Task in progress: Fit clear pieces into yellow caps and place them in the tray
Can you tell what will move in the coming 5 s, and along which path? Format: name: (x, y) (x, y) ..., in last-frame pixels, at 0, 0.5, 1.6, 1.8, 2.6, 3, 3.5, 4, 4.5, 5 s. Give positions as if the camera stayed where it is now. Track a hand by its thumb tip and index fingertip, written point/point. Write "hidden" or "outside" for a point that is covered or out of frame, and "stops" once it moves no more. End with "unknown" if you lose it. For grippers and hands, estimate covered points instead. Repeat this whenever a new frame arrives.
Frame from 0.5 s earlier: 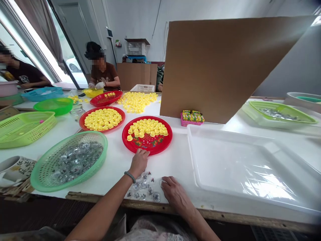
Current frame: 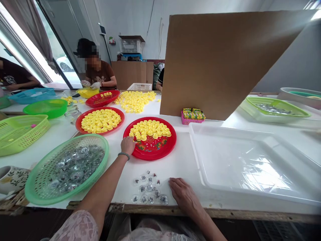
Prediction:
yellow cap: (134, 139) (138, 145) (170, 176) (168, 175) (164, 175) (163, 174) (164, 175) (168, 172) (198, 134) (196, 133)
clear plastic piece: hidden hidden (180, 182) (172, 179) (169, 176) (165, 175) (165, 176) (168, 172) (198, 134) (196, 133)
left hand: (135, 141)/(134, 138) (140, 146)/(139, 142) (167, 176)/(168, 172) (174, 181)/(174, 179) (158, 172)/(165, 169) (161, 171)/(166, 171) (167, 171)/(164, 172) (167, 170)/(164, 167) (161, 164)/(160, 165) (156, 159)/(156, 160)
right hand: (174, 187)/(168, 185) (175, 176)/(173, 174) (179, 184)/(179, 182) (173, 184)/(174, 181) (167, 179)/(167, 174) (167, 177)/(166, 176) (166, 176)/(167, 177) (170, 177)/(170, 174) (198, 132)/(200, 134) (194, 135)/(191, 130)

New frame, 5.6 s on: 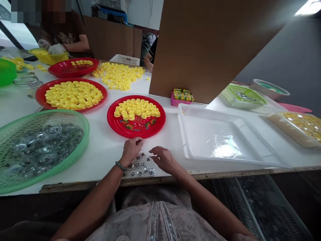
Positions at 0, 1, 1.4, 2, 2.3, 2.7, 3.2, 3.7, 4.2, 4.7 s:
yellow cap: hidden hidden (126, 115) (131, 124) (154, 150) stops
clear plastic piece: hidden (153, 154) (154, 153) (164, 147) (166, 152) (163, 153) (160, 153) (158, 154) (159, 150) (158, 147)
left hand: (145, 140)/(145, 142) (127, 118)/(128, 113) (129, 118)/(126, 112) (133, 126)/(131, 119) (154, 151)/(157, 145) (162, 152)/(163, 156) (159, 154)/(158, 155) (157, 153)/(157, 153) (158, 153)/(157, 150) (158, 149)/(156, 150)
right hand: (152, 157)/(148, 153) (155, 158)/(151, 154) (155, 157)/(152, 152) (163, 151)/(164, 145) (166, 156)/(168, 149) (164, 158)/(165, 149) (158, 159)/(159, 154) (159, 157)/(159, 158) (162, 152)/(162, 154) (162, 150)/(161, 148)

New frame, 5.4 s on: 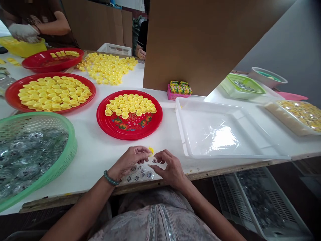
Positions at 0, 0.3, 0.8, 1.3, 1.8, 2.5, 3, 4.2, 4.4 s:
yellow cap: (151, 151) (151, 152) (153, 153) (154, 153) (162, 151) (182, 111) stops
clear plastic piece: (155, 160) (157, 153) (155, 153) (155, 153) (163, 151) (182, 111) stops
left hand: (149, 155)/(152, 153) (145, 150)/(155, 148) (150, 152)/(156, 150) (158, 151)/(153, 151) (158, 147)/(152, 147) (139, 150)/(134, 151) (135, 158)/(137, 154) (142, 124)/(139, 130) (155, 142)/(154, 146)
right hand: (153, 165)/(154, 160) (154, 156)/(157, 153) (154, 155)/(156, 152) (155, 154)/(157, 154) (162, 156)/(164, 153) (184, 112)/(185, 107) (147, 164)/(138, 161) (162, 147)/(158, 146) (160, 145)/(156, 145)

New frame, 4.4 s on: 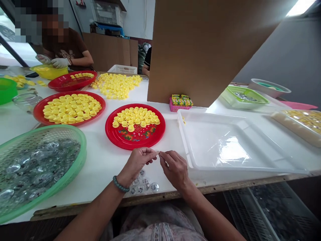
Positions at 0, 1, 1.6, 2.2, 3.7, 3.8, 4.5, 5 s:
yellow cap: (131, 129) (131, 129) (131, 129) (133, 126) (157, 161) (158, 161) stops
clear plastic piece: (157, 153) (157, 165) (156, 158) (163, 157) (157, 160) (157, 160) stops
left hand: (159, 152)/(157, 156) (158, 167)/(158, 167) (157, 159)/(155, 158) (134, 128)/(133, 124) (155, 160)/(158, 159) (154, 160)/(157, 159) (154, 159)/(159, 159) (161, 159)/(157, 160)
right hand: (163, 156)/(159, 155) (162, 164)/(158, 165) (157, 164)/(155, 154) (161, 160)/(161, 152) (160, 161)/(155, 159) (160, 161)/(155, 161) stops

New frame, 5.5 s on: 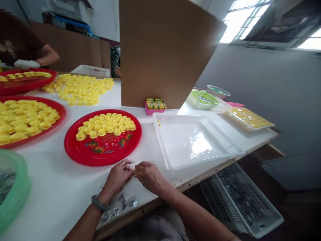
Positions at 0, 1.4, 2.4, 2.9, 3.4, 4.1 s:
yellow cap: (140, 174) (161, 126) stops
yellow cap: hidden hidden (94, 132) (96, 139) (133, 163) (132, 166)
clear plastic piece: hidden (134, 201) (132, 195) (143, 181) (142, 176) (140, 175)
left hand: (137, 169)/(134, 163) (128, 162)/(126, 162) (96, 134)/(93, 130) (98, 141)/(94, 137) (134, 165)/(133, 163) (144, 175)/(141, 172)
right hand: (139, 174)/(136, 173) (163, 129)/(161, 125) (139, 190)/(136, 195) (144, 181)/(143, 184) (148, 175)/(143, 175) (160, 162)/(163, 152)

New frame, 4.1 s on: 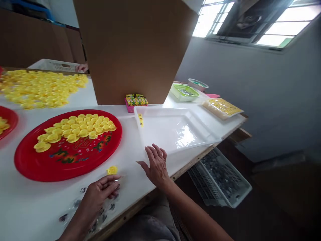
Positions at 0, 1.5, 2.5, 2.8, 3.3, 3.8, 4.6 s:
yellow cap: (142, 124) (144, 121) (144, 143) (141, 170) stops
clear plastic piece: (118, 181) (144, 163) (129, 158) (135, 165) (142, 178) (143, 172) (143, 171)
left hand: (122, 180)/(121, 177) (146, 165)/(141, 165) (130, 158)/(128, 163) (135, 165)/(133, 168) (144, 176)/(144, 178) (140, 168)/(143, 168) (139, 169)/(143, 167)
right hand: (141, 162)/(144, 151) (145, 124)/(146, 124) (147, 144)/(145, 143) (144, 173)/(141, 173) (143, 183)/(139, 174) (143, 174)/(141, 170) (143, 174)/(142, 164)

